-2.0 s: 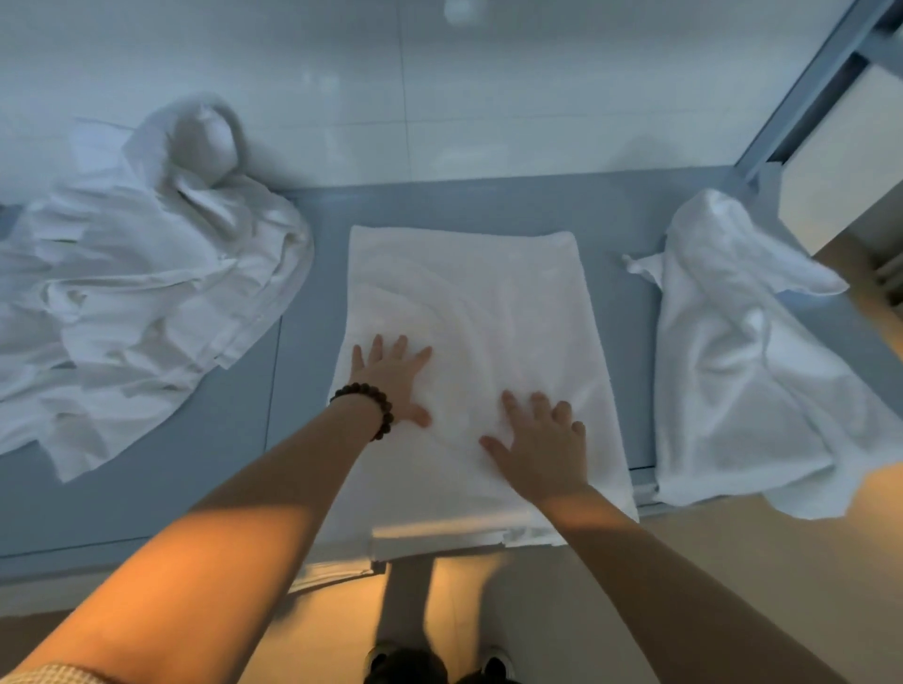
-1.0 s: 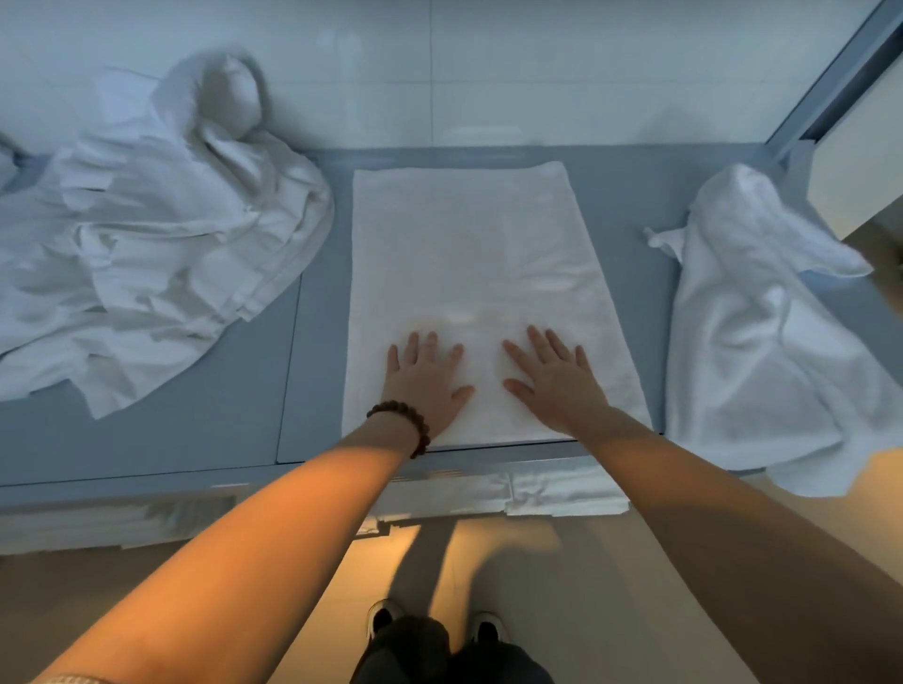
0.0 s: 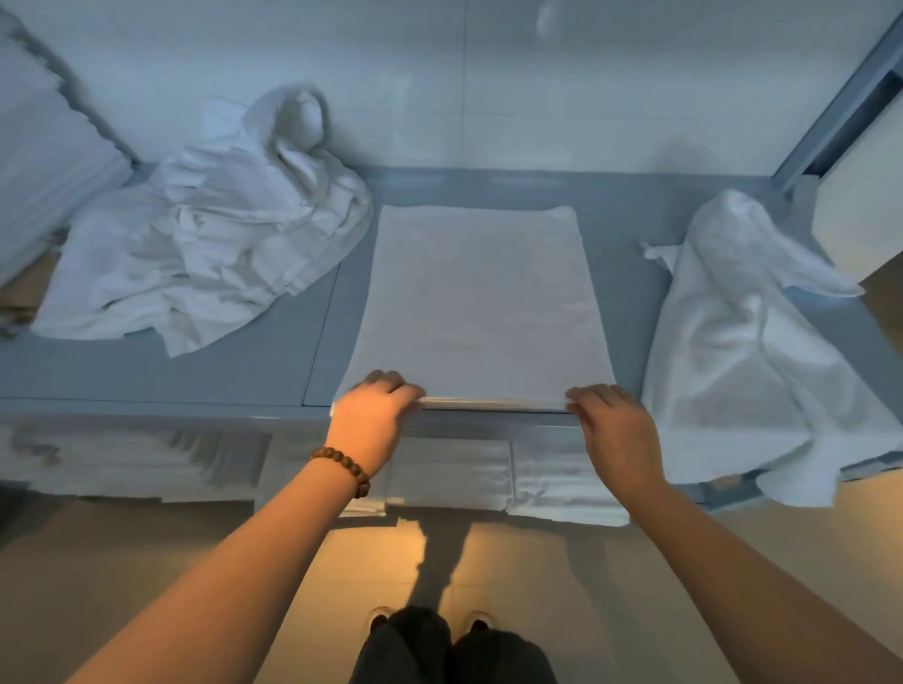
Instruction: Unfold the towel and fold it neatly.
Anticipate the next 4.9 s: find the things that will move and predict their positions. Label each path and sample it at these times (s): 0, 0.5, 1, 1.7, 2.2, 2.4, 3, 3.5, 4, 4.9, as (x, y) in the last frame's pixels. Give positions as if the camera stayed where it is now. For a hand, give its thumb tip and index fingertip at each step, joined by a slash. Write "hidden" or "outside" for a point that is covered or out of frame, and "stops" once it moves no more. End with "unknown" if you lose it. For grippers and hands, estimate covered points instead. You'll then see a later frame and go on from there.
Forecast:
white flat-folded towel: (480, 303) (469, 355) (482, 359) (486, 359) (482, 349) (478, 347) (486, 362) (486, 371) (482, 365) (479, 357)
left hand: (407, 408)/(414, 401) (381, 384)/(340, 387) (360, 269)/(359, 265) (402, 270)/(405, 276) (472, 332)/(471, 306) (469, 334)/(466, 304) (544, 295)/(535, 277) (541, 291)/(523, 289) (535, 281)/(505, 290) (485, 323)/(486, 299)
right hand: (578, 411)/(575, 399) (627, 379)/(637, 385) (613, 289)/(618, 285) (568, 284)/(566, 290) (548, 334)/(558, 315) (546, 329)/(556, 306) (584, 286)/(590, 293) (590, 290)/(593, 293) (589, 291)/(600, 303) (499, 316)/(508, 292)

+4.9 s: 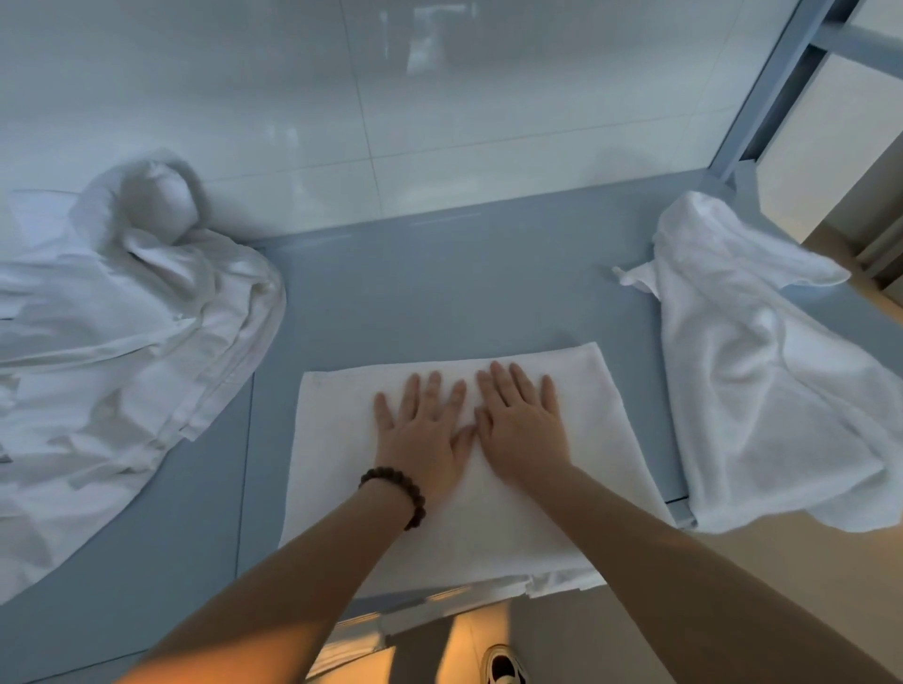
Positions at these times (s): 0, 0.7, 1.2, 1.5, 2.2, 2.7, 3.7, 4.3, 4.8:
white flat-folded towel: (468, 465) (452, 443) (448, 426) (455, 417) (436, 450) (434, 484) (405, 489) (391, 434) (394, 444)
left hand: (465, 421)/(457, 383) (444, 467)/(408, 415) (409, 473)/(380, 424) (393, 447)/(377, 404) (460, 553)/(463, 488) (396, 610)/(402, 546) (283, 573)/(297, 569) (282, 416)/(290, 459) (370, 448)/(351, 405)
right hand: (479, 405)/(482, 368) (455, 436)/(461, 389) (490, 435)/(492, 388) (548, 432)/(562, 385) (523, 446)/(498, 408) (594, 509)/(530, 484) (536, 514)/(514, 506) (468, 378)/(469, 382) (466, 379)/(473, 394)

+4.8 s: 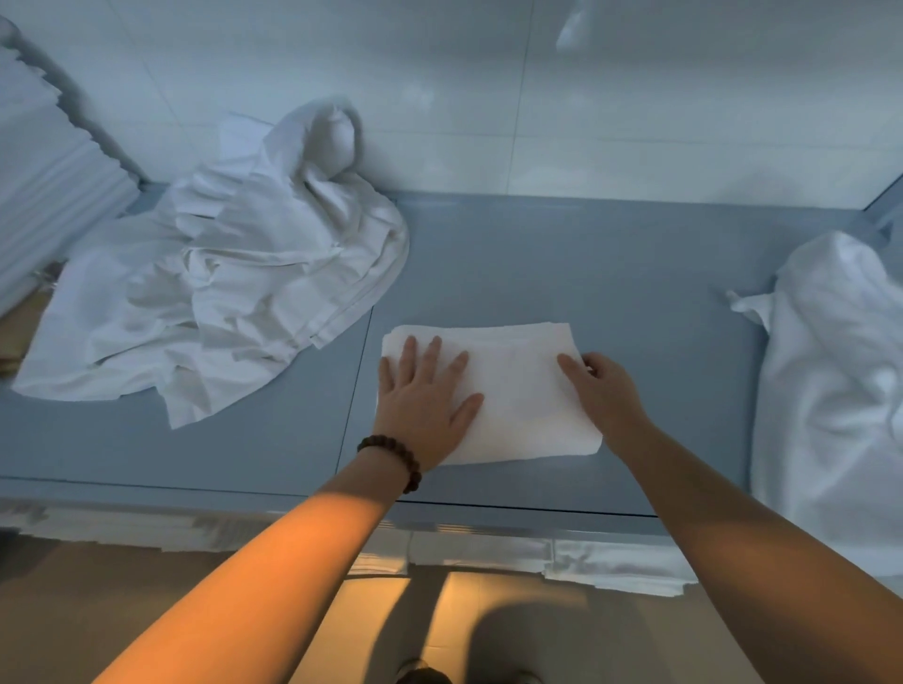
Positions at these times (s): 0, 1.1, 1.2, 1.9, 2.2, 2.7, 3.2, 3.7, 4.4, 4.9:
white flat-folded towel: (487, 395) (497, 412) (497, 409) (491, 400) (491, 400) (491, 406) (493, 405) (480, 408) (345, 414) (341, 418)
left hand: (472, 391)/(457, 353) (419, 356)/(408, 351) (411, 359)/(400, 378) (474, 393)/(459, 353) (476, 395)/(460, 350) (469, 394)/(459, 348) (466, 392)/(463, 355) (454, 404)/(450, 355) (296, 411)/(287, 362) (302, 401)/(284, 365)
right hand: (563, 357)/(565, 372) (578, 367)/(575, 364) (583, 363)/(580, 359) (576, 365)/(581, 375) (496, 371)/(509, 321) (499, 384)/(517, 340) (483, 390)/(492, 349) (485, 393)/(502, 347) (320, 404)/(343, 353) (341, 397)/(366, 356)

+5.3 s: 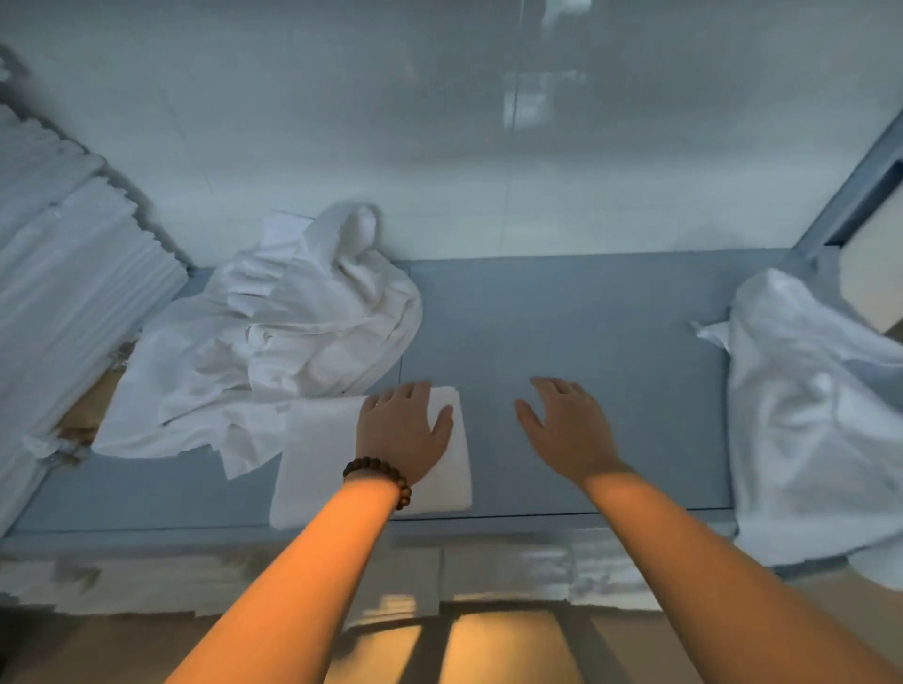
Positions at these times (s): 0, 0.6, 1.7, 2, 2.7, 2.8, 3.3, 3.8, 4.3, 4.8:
white crumpled towel: (804, 416) (804, 416) (770, 431) (738, 430) (610, 423) (595, 419) (581, 407) (588, 412) (590, 405) (585, 401)
left hand: (444, 403)/(424, 379) (721, 413)/(677, 383) (815, 478)/(780, 428) (765, 468)/(728, 421) (605, 456)/(583, 412) (591, 448)/(569, 406) (568, 407)/(548, 371) (642, 481)/(611, 440) (612, 431)/(586, 390) (652, 496)/(617, 454)
right hand: (521, 400)/(536, 378) (761, 410)/(764, 390) (837, 466)/(836, 427) (790, 463)/(788, 423) (630, 454)/(636, 414) (616, 446)/(622, 406) (624, 428)/(616, 384) (663, 483)/(649, 445) (639, 440)/(633, 395) (650, 484)/(637, 449)

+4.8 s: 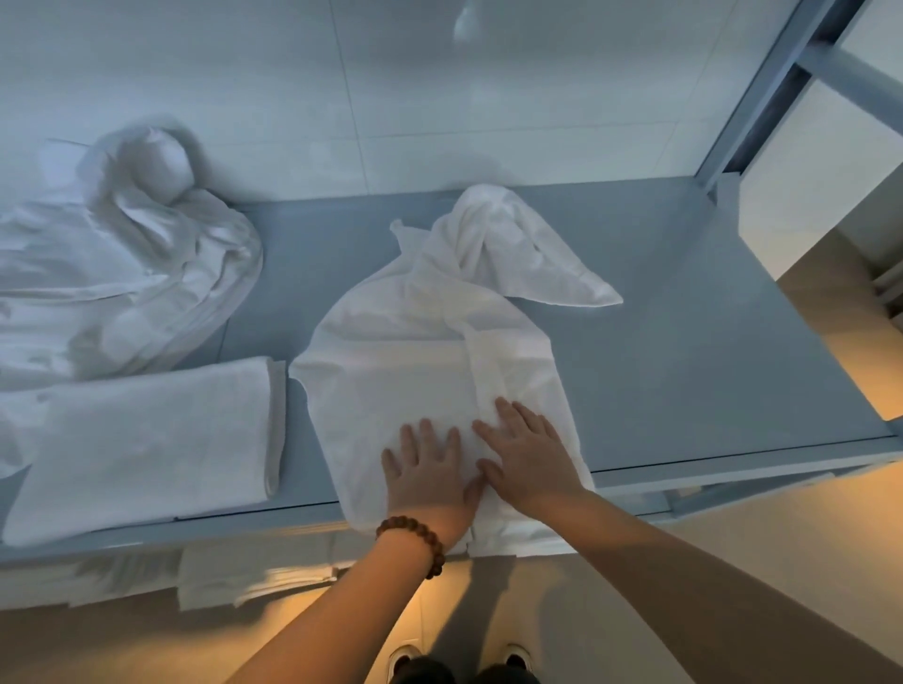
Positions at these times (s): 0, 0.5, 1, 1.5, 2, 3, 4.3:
white crumpled towel: (444, 360) (443, 351) (436, 348) (434, 360) (431, 358) (299, 546) (369, 464)
left hand: (478, 467)/(452, 422) (464, 441)/(439, 373) (433, 432)/(416, 364) (531, 458)/(523, 434) (497, 395)/(489, 389) (197, 476)/(198, 529) (285, 385)/(314, 369)
right hand: (480, 454)/(474, 414) (503, 407)/(487, 380) (581, 397)/(563, 374) (533, 456)/(528, 410) (536, 379)/(530, 369) (346, 484)/(360, 488) (439, 410)/(440, 398)

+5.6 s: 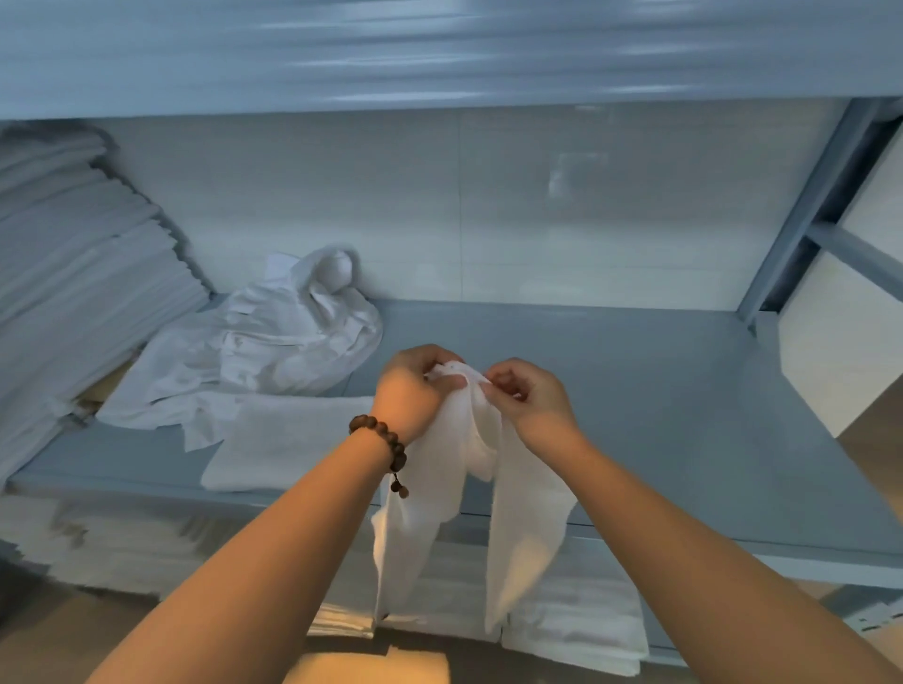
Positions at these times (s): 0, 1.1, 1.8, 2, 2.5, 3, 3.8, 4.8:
white crumpled towel: (470, 458) (464, 424) (467, 445) (457, 447) (468, 465) (445, 452) (406, 470) (365, 461)
left hand: (458, 376)/(461, 367) (425, 320)/(430, 314) (478, 369)/(476, 372) (460, 350)/(457, 357) (467, 373)/(473, 380) (411, 346)/(414, 345) (391, 325)/(396, 318) (247, 302)/(252, 318)
right hand: (483, 388)/(485, 383) (597, 424)/(593, 421) (516, 408)/(502, 379) (502, 391)/(498, 384) (465, 369)/(472, 373) (453, 401)/(480, 406) (412, 450)/(436, 449) (515, 525)/(511, 522)

